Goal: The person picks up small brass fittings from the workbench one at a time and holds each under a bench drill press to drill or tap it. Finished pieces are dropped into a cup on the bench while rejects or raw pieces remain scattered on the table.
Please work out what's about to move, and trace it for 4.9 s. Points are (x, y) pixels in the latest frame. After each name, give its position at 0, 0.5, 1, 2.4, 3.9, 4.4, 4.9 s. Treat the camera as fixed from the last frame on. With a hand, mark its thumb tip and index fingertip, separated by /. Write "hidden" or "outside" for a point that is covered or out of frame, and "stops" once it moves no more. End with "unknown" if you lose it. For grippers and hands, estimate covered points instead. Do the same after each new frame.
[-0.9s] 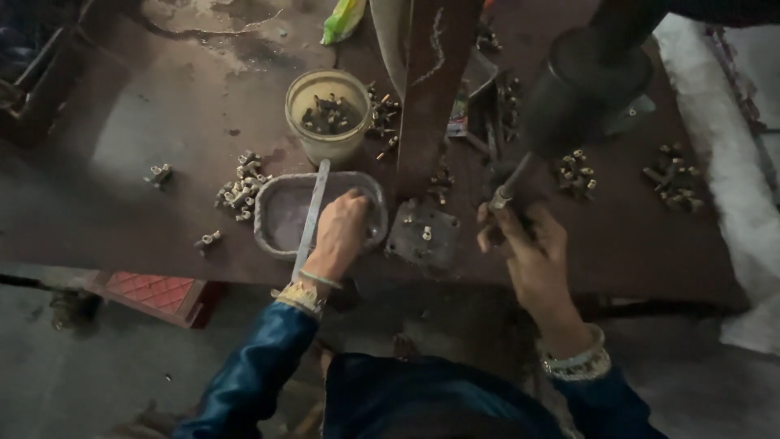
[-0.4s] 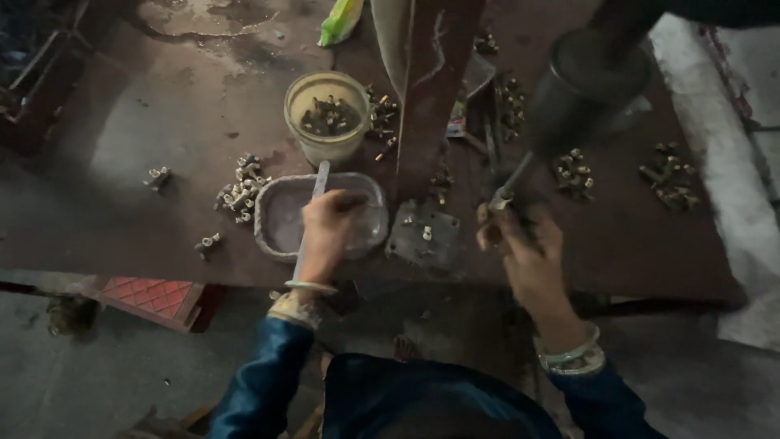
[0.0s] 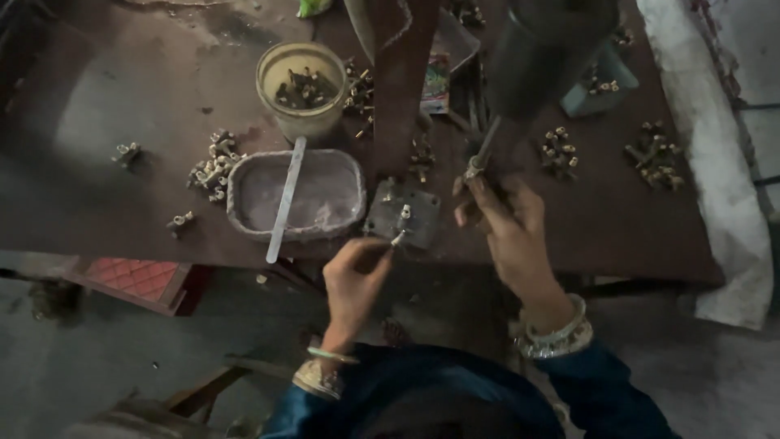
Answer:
brass valve fitting: (474, 168) (473, 166) (470, 173) (443, 196) (193, 190) hidden hidden
brass valve fitting: (406, 213) (406, 213) (406, 213) (425, 207) (480, 167) (475, 173) (482, 167)
small brass tee fitting: (127, 154) (127, 154) (127, 154) (127, 154) (127, 154) (138, 152) (239, 164)
small brass stem: (399, 238) (411, 227) hidden hidden hidden hidden hidden
left hand: (388, 254)/(384, 240) (412, 244)/(407, 231) (407, 231)/(396, 192) (408, 202)/(407, 182) (198, 208)/(188, 189) (144, 162)/(133, 149) (219, 173)/(231, 162)
right hand: (475, 184)/(464, 186) (476, 181)/(471, 186) (473, 186)/(465, 188) (455, 214)/(457, 205) (478, 180)/(470, 176) (476, 195)/(469, 183) (484, 178)/(475, 173)

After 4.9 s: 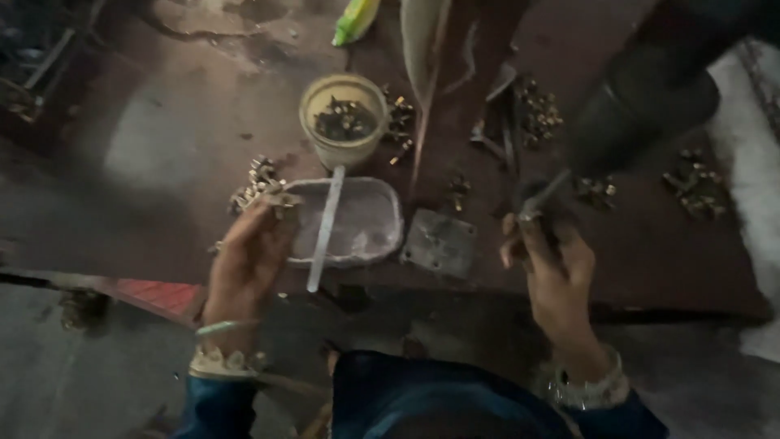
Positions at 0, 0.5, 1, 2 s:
small brass tee fitting: (282, 201) (299, 201) hidden hidden
left hand: (261, 209)/(272, 197) (305, 211)/(313, 190) (269, 159)/(253, 157) (471, 274)/(474, 249)

